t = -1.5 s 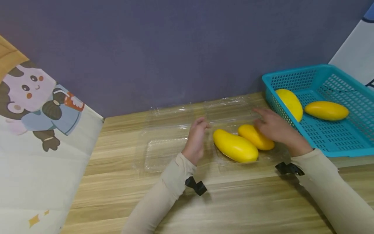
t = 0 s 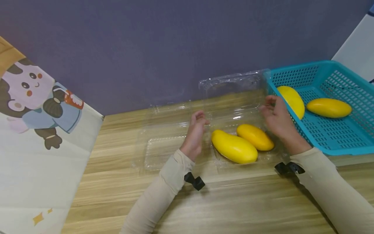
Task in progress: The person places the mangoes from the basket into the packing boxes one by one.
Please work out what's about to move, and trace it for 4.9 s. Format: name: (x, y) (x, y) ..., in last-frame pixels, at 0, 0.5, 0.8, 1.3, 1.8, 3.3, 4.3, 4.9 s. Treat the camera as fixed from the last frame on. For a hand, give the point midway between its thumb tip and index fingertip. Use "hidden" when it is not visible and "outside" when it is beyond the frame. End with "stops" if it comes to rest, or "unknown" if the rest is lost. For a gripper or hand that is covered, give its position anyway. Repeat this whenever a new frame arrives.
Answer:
clear plastic clamshell box: (240, 124) (240, 125) (241, 126) (242, 130) (242, 131) (239, 125) stops
small orange-yellow mango: (255, 137) (255, 137) (255, 137) (255, 137) (255, 137) (249, 127) stops
large yellow mango: (234, 147) (234, 147) (234, 147) (234, 147) (234, 147) (229, 135) stops
left hand: (208, 116) (207, 113) (206, 112) (208, 114) (211, 109) (212, 119) (217, 139) (218, 145)
right hand: (270, 99) (274, 93) (278, 88) (284, 87) (285, 94) (280, 116) (282, 137) (280, 143)

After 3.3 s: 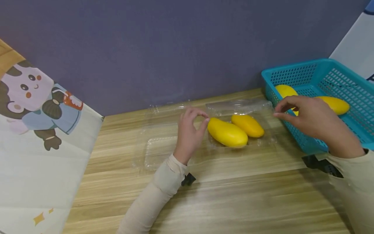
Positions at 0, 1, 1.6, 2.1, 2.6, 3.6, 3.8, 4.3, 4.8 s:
left hand: (211, 118) (216, 138) (217, 144) (217, 146) (217, 146) (214, 144) (214, 144) (214, 141) (226, 156)
right hand: (279, 114) (280, 135) (278, 141) (277, 143) (276, 135) (270, 133) (272, 137) stops

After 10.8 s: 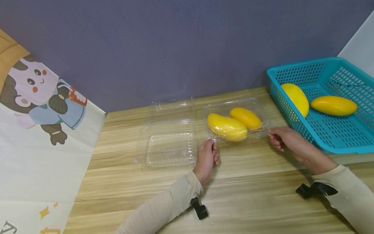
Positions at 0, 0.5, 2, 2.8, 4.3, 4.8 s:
large yellow mango: (227, 127) (227, 127) (227, 127) (227, 127) (229, 121) (229, 120)
left hand: (217, 145) (217, 145) (236, 152) (226, 136) (225, 128) (227, 127)
right hand: (274, 134) (274, 134) (256, 132) (254, 131) (253, 123) (253, 121)

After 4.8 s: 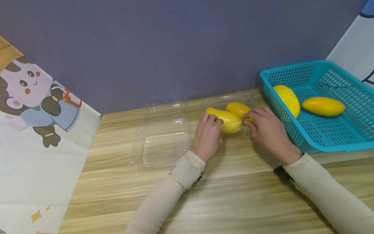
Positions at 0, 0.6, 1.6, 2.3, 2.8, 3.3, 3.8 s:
clear plastic clamshell box: (231, 114) (232, 111) (232, 109) (233, 105) (232, 103) (230, 101) (229, 100)
small orange-yellow mango: (240, 112) (240, 109) (241, 107) (241, 103) (240, 100) (239, 98) (238, 97)
large yellow mango: (224, 120) (224, 118) (225, 115) (226, 111) (225, 108) (224, 106) (223, 105)
left hand: (222, 127) (222, 125) (223, 119) (224, 115) (223, 113) (223, 112) (224, 109)
right hand: (247, 121) (247, 118) (248, 116) (248, 110) (246, 108) stops

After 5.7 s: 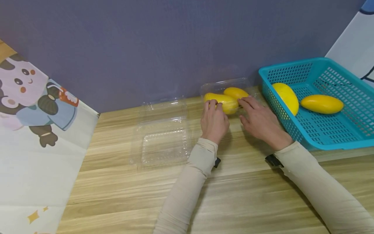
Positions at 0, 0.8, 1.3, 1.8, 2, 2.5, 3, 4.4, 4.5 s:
left hand: (224, 108) (230, 110) (234, 124) (214, 140) (191, 135) (150, 138) (133, 137) (138, 140) (138, 140)
right hand: (243, 108) (243, 111) (238, 125) (240, 136) (244, 132) (267, 111) (303, 78) (288, 92) (288, 95)

